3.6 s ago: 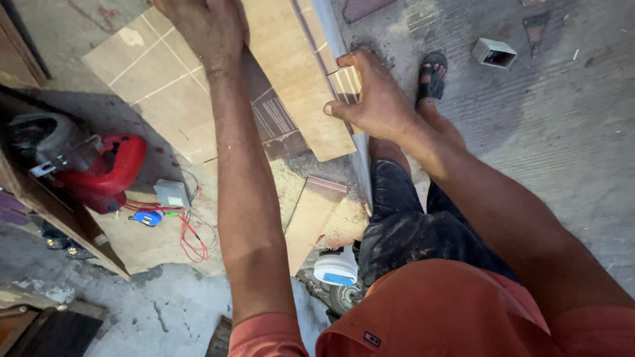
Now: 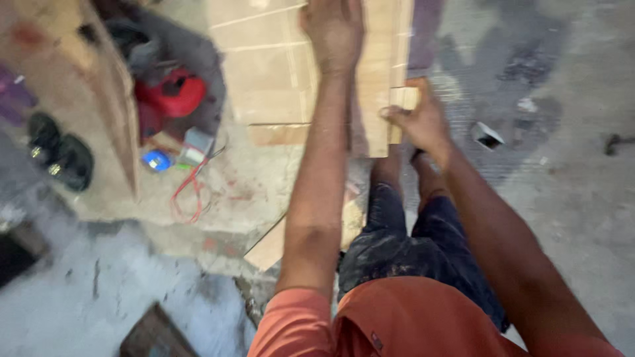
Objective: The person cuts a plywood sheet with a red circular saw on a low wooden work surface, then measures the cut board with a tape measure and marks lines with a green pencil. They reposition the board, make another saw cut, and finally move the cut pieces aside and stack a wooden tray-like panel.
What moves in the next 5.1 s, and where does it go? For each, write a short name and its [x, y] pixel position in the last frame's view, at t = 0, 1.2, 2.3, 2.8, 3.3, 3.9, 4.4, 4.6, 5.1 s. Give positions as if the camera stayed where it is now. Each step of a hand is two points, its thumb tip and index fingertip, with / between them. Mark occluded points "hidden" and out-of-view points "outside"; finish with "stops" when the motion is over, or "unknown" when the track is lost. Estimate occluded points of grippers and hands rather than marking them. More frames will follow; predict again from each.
red circular saw with plywood base plate: [149, 89] [149, 89] [149, 89] [102, 319] outside outside outside outside [600, 202]
long plywood T-square guide: [379, 50] [361, 11] [367, 102] stops
left hand: outside outside [181, 90]/[183, 82] [100, 292]/[59, 275] [348, 322]/[346, 292] [362, 344]/[357, 331] outside outside [396, 282]/[394, 275]
right hand: [382, 111]/[403, 86] [376, 124]/[397, 99] [457, 118]/[470, 99] [449, 192]/[446, 180] outside/[417, 347] [365, 318]/[355, 294] outside outside outside

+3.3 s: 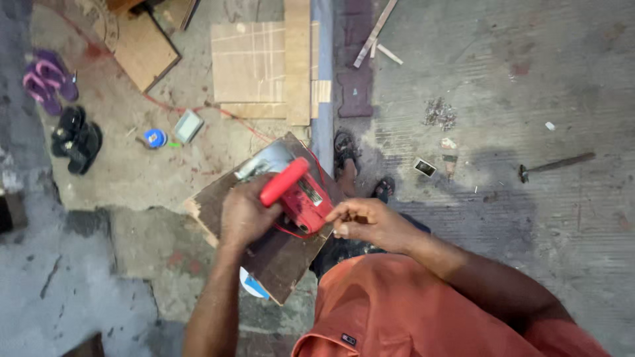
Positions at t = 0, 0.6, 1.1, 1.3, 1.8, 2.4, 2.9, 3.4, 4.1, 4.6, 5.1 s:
red circular saw with plywood base plate: [283, 198] [275, 226] [203, 229] [269, 134] [407, 91] [380, 149] [375, 145] [357, 149] [354, 152] [352, 144] [351, 130]
left hand: [278, 203]/[277, 178] [294, 250]/[287, 218] [225, 325]/[198, 314] [136, 248]/[138, 231] [328, 216]/[331, 223] [289, 137]/[286, 131] [305, 65]/[293, 45] [300, 69]/[291, 54] stops
right hand: [338, 227]/[329, 220] [295, 217]/[292, 211] [274, 183]/[258, 190] [337, 126]/[332, 115] [439, 92]/[444, 89] [376, 179]/[385, 165] [363, 190]/[374, 174] [340, 195]/[349, 182] [338, 198]/[346, 188] [335, 191]/[343, 182] [337, 176]/[346, 167]

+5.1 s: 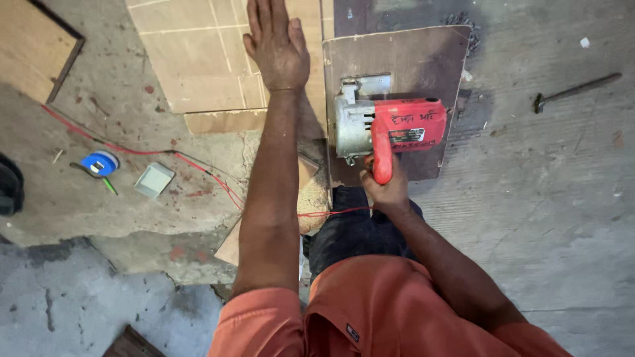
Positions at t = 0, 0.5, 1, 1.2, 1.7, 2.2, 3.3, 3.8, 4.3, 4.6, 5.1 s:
red circular saw with plywood base plate: [389, 125] [389, 120] [392, 110] [393, 106] [398, 89] [405, 15] [434, 111] [433, 139] [431, 140] stops
long plywood T-square guide: [309, 45] [309, 45] [309, 45] [309, 45] [309, 45] [309, 45] [311, 60] [311, 68] [312, 67] [310, 64] [309, 63]
left hand: [295, 16]/outside [296, 19]/outside [297, 21]/outside [298, 21]/outside [301, 22]/outside [305, 22]/outside [318, 32]/[277, 8] [325, 44]/[285, 16] [324, 38]/[283, 13] [323, 39]/[285, 12] [319, 41]/[282, 11]
right hand: [363, 172]/[373, 160] [363, 169]/[371, 157] [367, 159]/[375, 147] [367, 154]/[374, 145] [371, 140]/[377, 131] [380, 71]/[390, 54] [448, 128]/[450, 105] [440, 158]/[441, 139] [439, 161]/[440, 142] [436, 159]/[438, 140] [431, 162]/[435, 138]

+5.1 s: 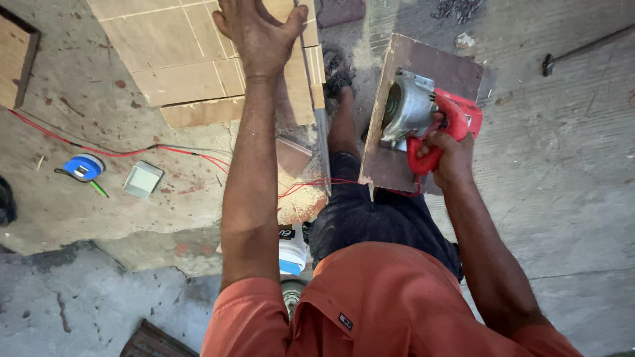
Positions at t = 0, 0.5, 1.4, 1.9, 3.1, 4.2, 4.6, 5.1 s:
red circular saw with plywood base plate: [427, 113] [420, 112] [413, 106] [398, 107] [382, 120] [385, 69] [386, 47] [387, 17]
long plywood T-square guide: [290, 38] [289, 38] [287, 38] [289, 14] stops
left hand: [302, 12]/outside [301, 10]/outside [305, 9]/outside outside outside outside outside outside
right hand: [432, 137]/[435, 111] [424, 137]/[426, 116] [417, 140]/[419, 100] [380, 162]/[385, 141] [360, 173]/[367, 161] [362, 126]/[369, 113] [362, 105]/[370, 95] [366, 80]/[373, 64]

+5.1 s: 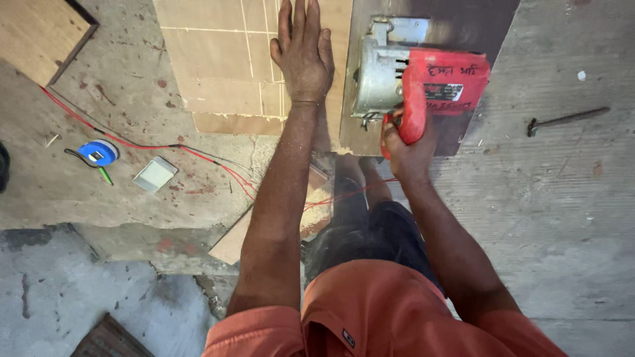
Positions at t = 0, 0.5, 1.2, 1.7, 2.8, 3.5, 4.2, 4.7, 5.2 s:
red circular saw with plywood base plate: [419, 79] [427, 55] [436, 22] [437, 0] [509, 170] [269, 348] outside outside outside
long plywood T-square guide: [333, 54] [333, 54] [333, 54] [333, 54] [316, 27] [222, 215] [212, 227] stops
blue tape measure: [98, 153] [98, 153] [98, 153] [98, 153] [98, 153] [98, 153] [98, 153] [80, 141] [86, 143]
left hand: [326, 25]/outside [327, 26]/outside [327, 27]/outside [329, 26]/outside [332, 109]/[291, 80] [290, 221]/[261, 227] [228, 235]/[221, 228] [95, 133]/[64, 131] [93, 126]/[60, 129]
right hand: [389, 127]/[398, 115] [397, 104]/[409, 86] [407, 69]/[422, 51] [416, 23]/[431, 5] [554, 124]/[551, 125] [424, 99]/[408, 87] [64, 49]/[51, 65] outside outside

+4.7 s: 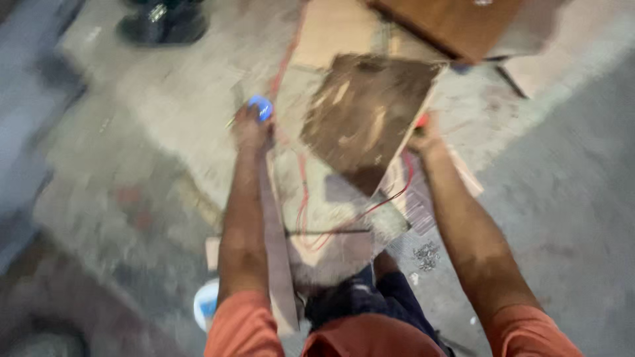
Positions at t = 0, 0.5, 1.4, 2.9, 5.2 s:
red circular saw with plywood base plate: [375, 119] [401, 120] [451, 154] [451, 154] hidden
blue tape measure: [260, 108] [254, 110] [322, 261] [409, 261] [397, 290]
left hand: [274, 115]/[260, 96] [270, 108]/[252, 90] [312, 253]/[319, 242] [407, 253]/[407, 239] [403, 282]/[397, 283]
right hand: [413, 87]/[389, 85] [424, 109]/[403, 111] [478, 211]/[484, 214] [452, 224]/[450, 222] unknown

